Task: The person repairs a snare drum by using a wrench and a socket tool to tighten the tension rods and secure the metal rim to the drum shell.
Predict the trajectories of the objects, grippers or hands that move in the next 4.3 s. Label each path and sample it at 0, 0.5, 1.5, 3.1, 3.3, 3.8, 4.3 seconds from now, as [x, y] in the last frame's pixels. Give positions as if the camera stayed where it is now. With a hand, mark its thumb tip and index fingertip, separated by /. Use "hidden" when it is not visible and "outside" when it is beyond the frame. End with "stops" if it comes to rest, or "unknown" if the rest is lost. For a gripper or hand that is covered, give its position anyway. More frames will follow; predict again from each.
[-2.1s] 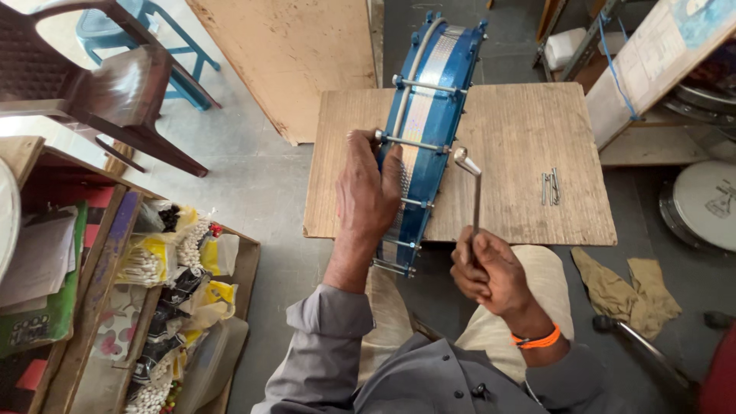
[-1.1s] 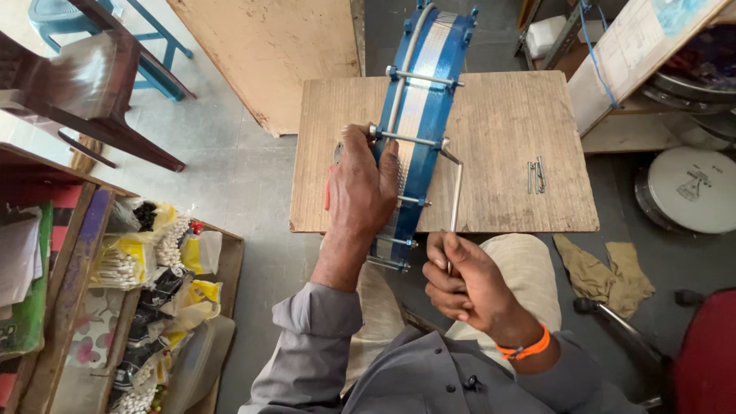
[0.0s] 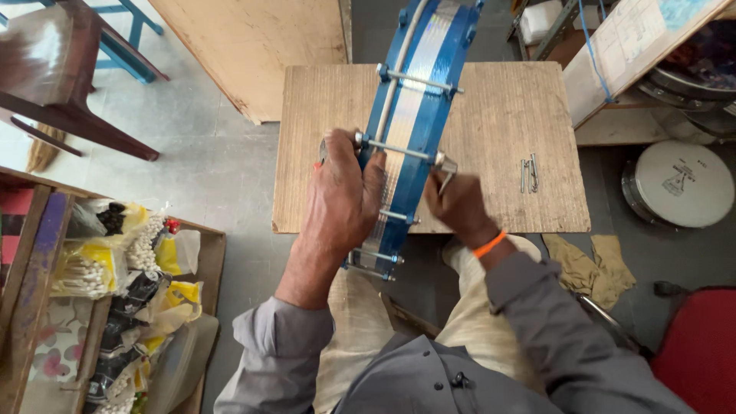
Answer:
blue snare drum: [412, 136] [423, 141] [399, 144] [408, 146] [414, 149] [418, 141] [405, 144]
metal offset ring wrench: [445, 182] [495, 109] [502, 162] [520, 98] [507, 226] [476, 140] [531, 99]
small silver socket tool: [359, 139] [366, 148] [356, 122] [363, 125] [376, 128] [374, 133] [365, 126]
left hand: [378, 157]/[357, 141] [383, 165]/[364, 143] [380, 138]/[350, 119] [385, 139]/[354, 116] [392, 142]/[359, 120] [392, 144]/[371, 129] [390, 140]/[360, 120]
right hand: [427, 179]/[425, 168] [511, 52]/[509, 50] [607, 174]/[602, 151] [606, 76]/[613, 70] [524, 296]/[534, 314] [472, 134]/[464, 133] [615, 108]/[618, 98]

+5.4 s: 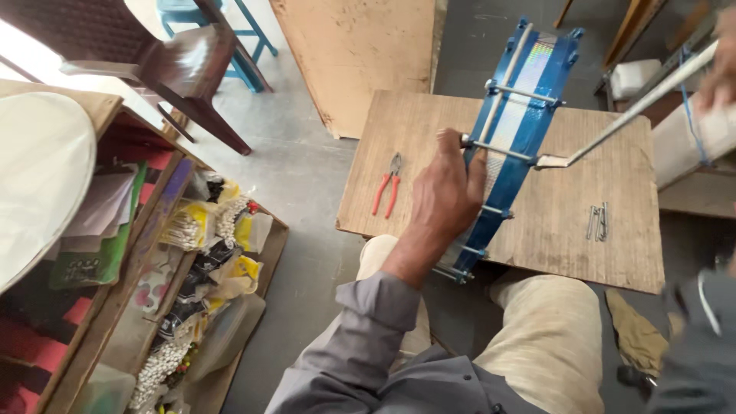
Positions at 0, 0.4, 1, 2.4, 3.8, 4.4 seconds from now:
metal offset ring wrench: [633, 112] [530, 229] [574, 111] [514, 207] stops
small metal nut: hidden hidden hidden [515, 163] [531, 165] [570, 156]
right hand: [639, 122]/[645, 118] [501, 328]/[495, 317] [639, 52]/[634, 62] [530, 199]/[524, 199] [544, 164]/[542, 173] [571, 164]/[576, 157]

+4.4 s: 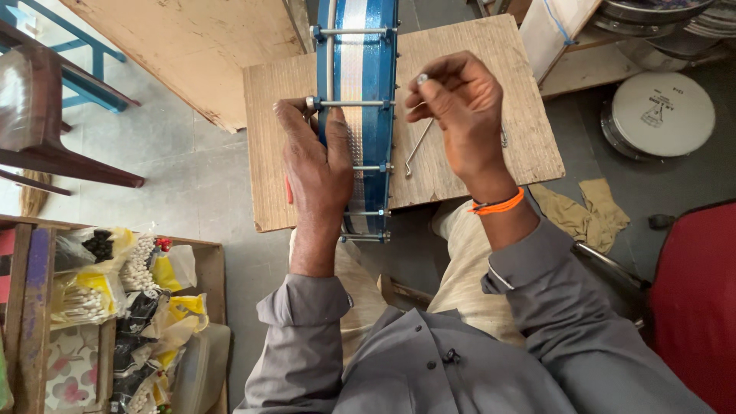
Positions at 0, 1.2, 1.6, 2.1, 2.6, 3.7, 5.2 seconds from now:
blue snare drum: [357, 106] [356, 99] [365, 105] [361, 102] [367, 82] [360, 108] [351, 100]
metal offset ring wrench: [420, 143] [420, 143] [426, 135] [435, 137] [421, 135] [421, 151] [439, 7]
small silver socket tool: [311, 103] [296, 92] [306, 111] [316, 176] [307, 148] [319, 126] [318, 113]
left hand: [333, 109]/[313, 104] [321, 99]/[304, 106] [309, 119]/[311, 114] [351, 179]/[320, 172] [336, 145]/[317, 149] [341, 114]/[320, 103] [327, 93]/[304, 82]
right hand: [424, 89]/[427, 79] [502, 152]/[495, 145] [415, 159]/[418, 145] [438, 151]/[443, 137] [429, 150]/[420, 159] [437, 175]/[416, 201] outside

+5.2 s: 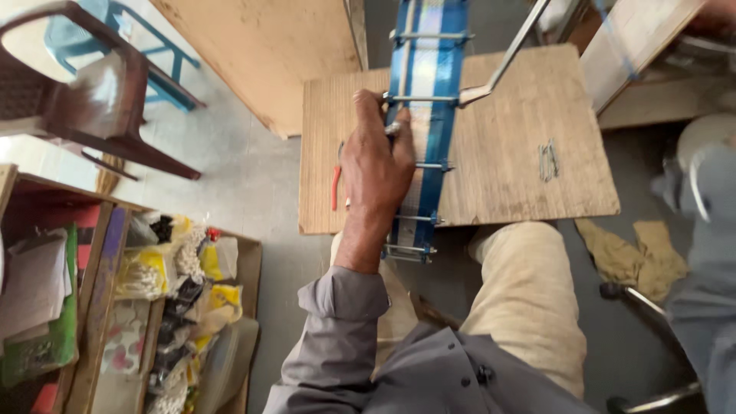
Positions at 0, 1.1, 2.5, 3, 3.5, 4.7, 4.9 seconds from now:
blue snare drum: [425, 121] [424, 135] [444, 135] [432, 142] [412, 143] [416, 150] [415, 150]
metal offset ring wrench: [517, 44] [454, 279] [471, 207] [504, 63] [419, 268] [496, 239] [506, 235]
small silver socket tool: [392, 129] hidden [397, 143] [385, 142] [369, 147] stops
left hand: [404, 112]/[385, 100] [379, 106]/[381, 104] [414, 158]/[392, 135] [402, 158]/[380, 136] [388, 162]/[367, 144] stops
right hand: [587, 41]/[590, 35] [470, 265]/[457, 232] [488, 228]/[481, 224] outside [467, 273]/[470, 282] [555, 204]/[546, 199] [529, 202]/[515, 211]

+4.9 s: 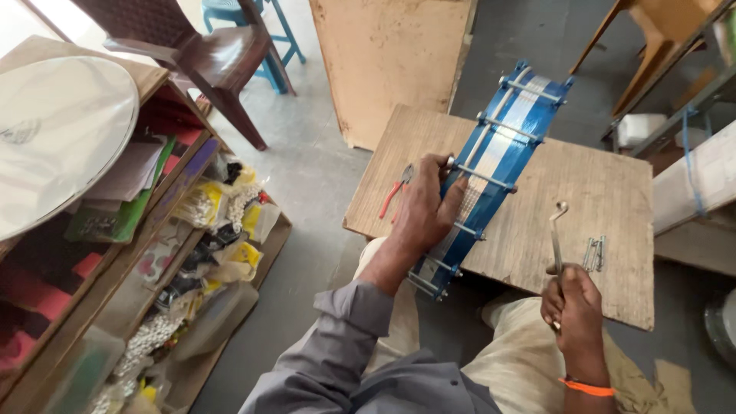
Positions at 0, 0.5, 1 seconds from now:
metal offset ring wrench: [557, 259] [538, 250] [514, 239]
right hand: [567, 269]/[550, 274] [537, 261]/[518, 265] [521, 243]/[502, 254]

